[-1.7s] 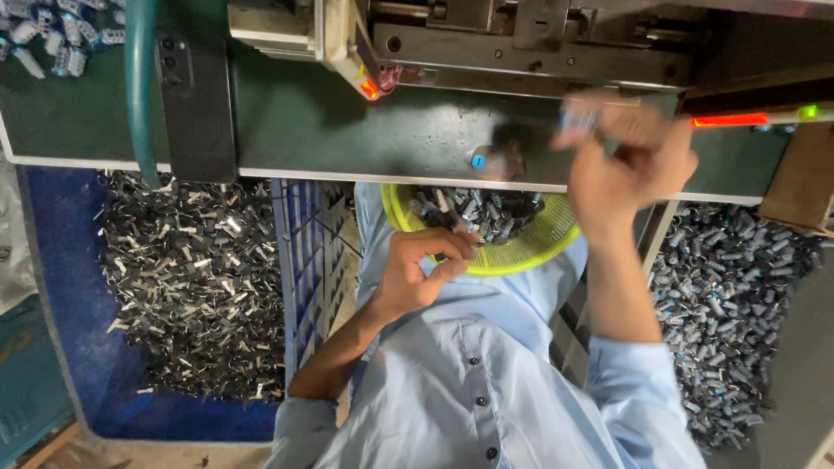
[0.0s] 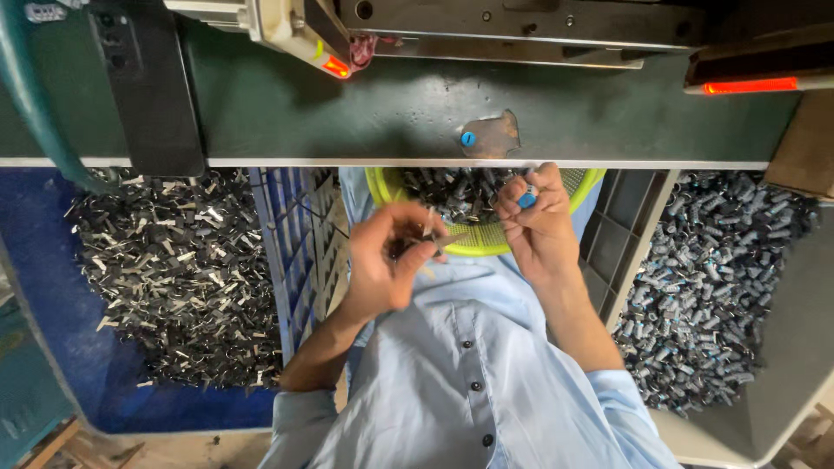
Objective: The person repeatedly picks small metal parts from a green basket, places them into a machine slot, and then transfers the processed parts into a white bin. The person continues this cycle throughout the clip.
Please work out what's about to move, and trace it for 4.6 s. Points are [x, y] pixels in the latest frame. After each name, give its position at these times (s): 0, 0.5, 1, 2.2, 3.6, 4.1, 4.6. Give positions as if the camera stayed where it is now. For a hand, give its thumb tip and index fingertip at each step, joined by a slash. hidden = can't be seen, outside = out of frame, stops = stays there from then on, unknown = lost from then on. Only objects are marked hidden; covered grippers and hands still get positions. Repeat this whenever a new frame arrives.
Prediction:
small grey part with blue end: hidden hidden hidden hidden [478, 224] [586, 79] hidden
bunch of small dark metal parts: [409, 241] [429, 254] [435, 249] [408, 259] [431, 237] hidden hidden
left hand: [437, 243]/[432, 221] [429, 255]/[427, 249] [424, 241]/[426, 233] [404, 220]/[415, 249] [451, 232]/[450, 224] [349, 257]/[345, 241] [460, 207]/[456, 195]
right hand: [512, 212]/[535, 182] outside [559, 13]/[548, 10] [525, 179]/[559, 162] [488, 211]/[523, 206] [577, 94]/[614, 76] unknown

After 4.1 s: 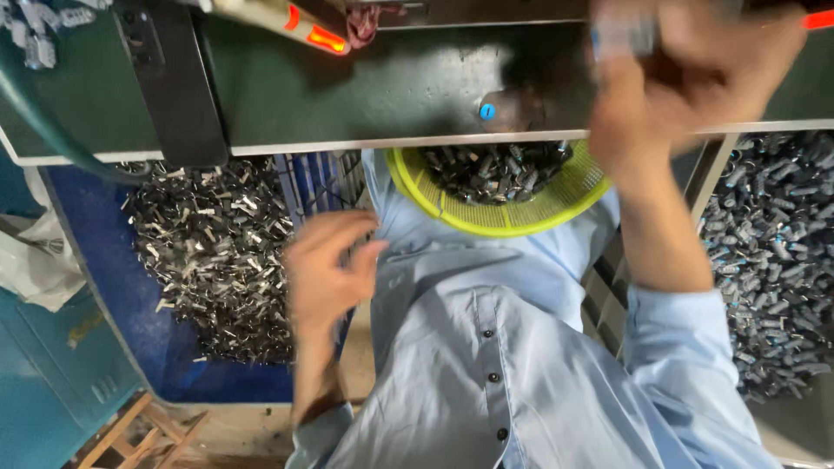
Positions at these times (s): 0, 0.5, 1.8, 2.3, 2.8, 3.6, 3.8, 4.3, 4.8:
small grey part with blue end: hidden hidden hidden hidden hidden [481, 206] [496, 204] [591, 69] hidden
left hand: [373, 241]/[368, 225] [488, 186]/[483, 174] [462, 201]/[458, 193] [410, 241]/[428, 236] [468, 190]/[478, 181] [475, 206]/[482, 190] [483, 212]/[484, 198] [461, 191]/[466, 181] [423, 196]/[448, 201]

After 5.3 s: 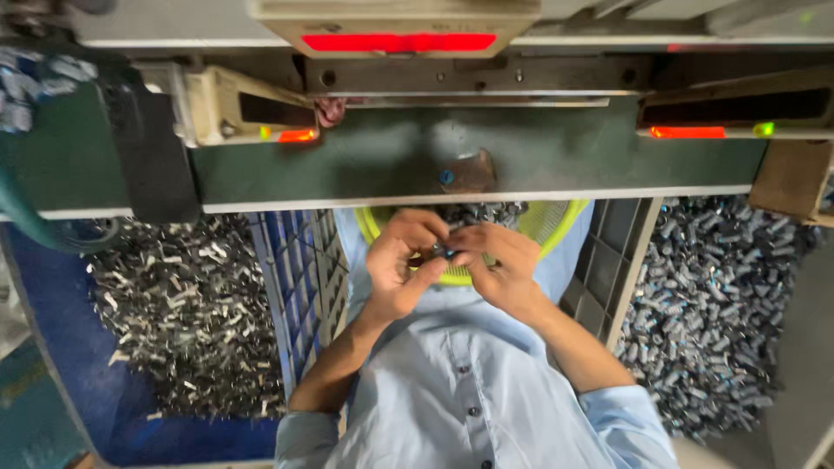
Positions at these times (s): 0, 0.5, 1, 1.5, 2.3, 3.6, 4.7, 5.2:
small grey part with blue end: [447, 253] [461, 245] [497, 204] hidden hidden hidden hidden hidden
small grey part with blue end: hidden hidden hidden hidden [465, 251] [489, 37] hidden hidden
small grey part with blue end: hidden hidden hidden hidden hidden hidden [459, 240] [521, 154]
left hand: [437, 259]/[429, 249] [433, 254]/[443, 244] [289, 308]/[306, 277] [442, 243]/[434, 234] [458, 254]/[456, 245] [382, 266]/[404, 267] [437, 259]/[444, 250] [416, 275]/[414, 253]
right hand: [450, 248]/[458, 237] [467, 247]/[486, 237] [503, 186]/[517, 191] [523, 24]/[502, 32] [480, 249]/[484, 238] [520, 47]/[523, 42] [465, 247]/[481, 232] [517, 152]/[546, 151]

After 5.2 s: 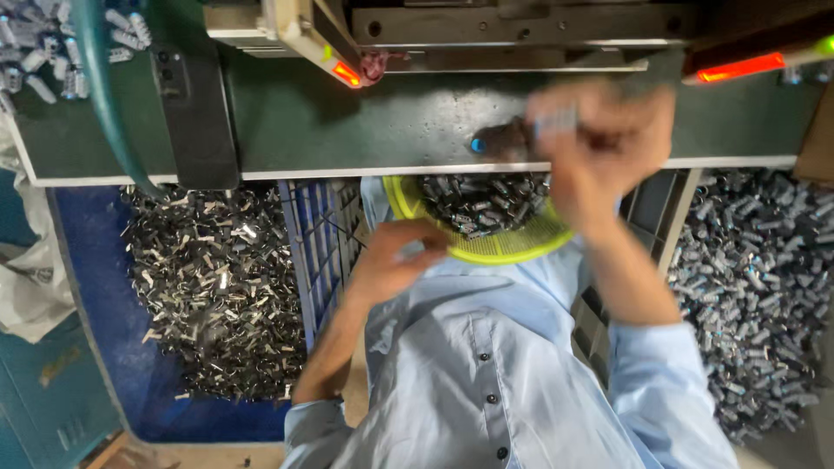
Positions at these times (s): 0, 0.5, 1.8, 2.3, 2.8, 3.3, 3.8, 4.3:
small grey part with blue end: hidden hidden [520, 214] outside outside hidden hidden hidden
small grey part with blue end: hidden hidden hidden hidden hidden [496, 218] [564, 108] hidden
left hand: [443, 253]/[441, 232] [497, 219]/[507, 210] [486, 243]/[481, 235] [431, 235]/[452, 243] [434, 231]/[440, 236] [468, 235]/[477, 222] [442, 244]/[439, 224] [489, 215]/[486, 208]
right hand: [550, 122]/[582, 117] [542, 6]/outside [522, 206]/[538, 200] [576, 19]/outside [470, 229]/[467, 193] [497, 225]/[517, 207] [552, 112]/[588, 104] [566, 43]/[543, 25]

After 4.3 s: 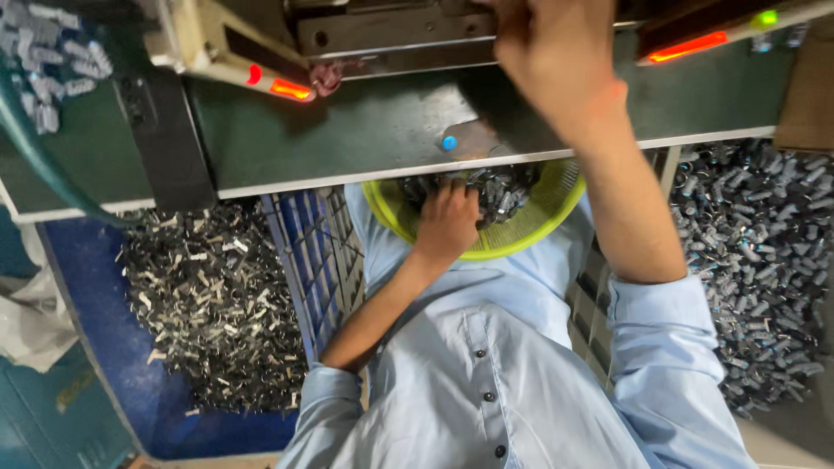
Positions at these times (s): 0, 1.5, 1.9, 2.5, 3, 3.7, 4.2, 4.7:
small grey part with blue end: hidden [523, 22] outside hidden hidden hidden hidden hidden
left hand: [477, 209]/[472, 202] [447, 222]/[450, 217] [433, 227]/[440, 234] [455, 228]/[450, 215] [389, 317]/[375, 287] [447, 245]/[452, 216] [468, 233]/[470, 216] [468, 234]/[469, 210]
right hand: [527, 32]/[501, 16] [536, 27]/[540, 20] outside [479, 219]/[494, 206] [479, 204]/[490, 190] [485, 235]/[494, 223] [513, 185]/[512, 160] [503, 220]/[501, 208]

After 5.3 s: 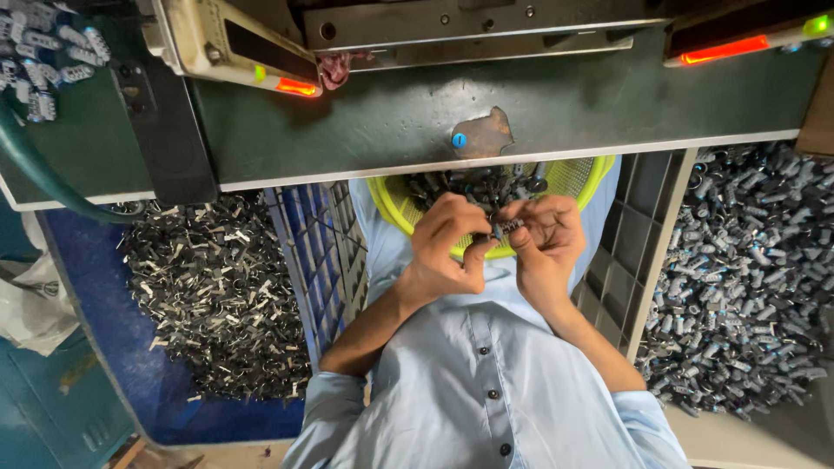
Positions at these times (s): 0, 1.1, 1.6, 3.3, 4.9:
small grey part with blue end: [507, 227] outside outside hidden hidden
left hand: [486, 233]/[482, 228] [419, 242]/[435, 251] [440, 239]/[442, 240] [490, 205]/[485, 200] [467, 269]/[465, 260]
right hand: [515, 233]/[531, 222] outside [454, 215]/[449, 203] [542, 26]/[525, 14] [498, 208]/[509, 202]

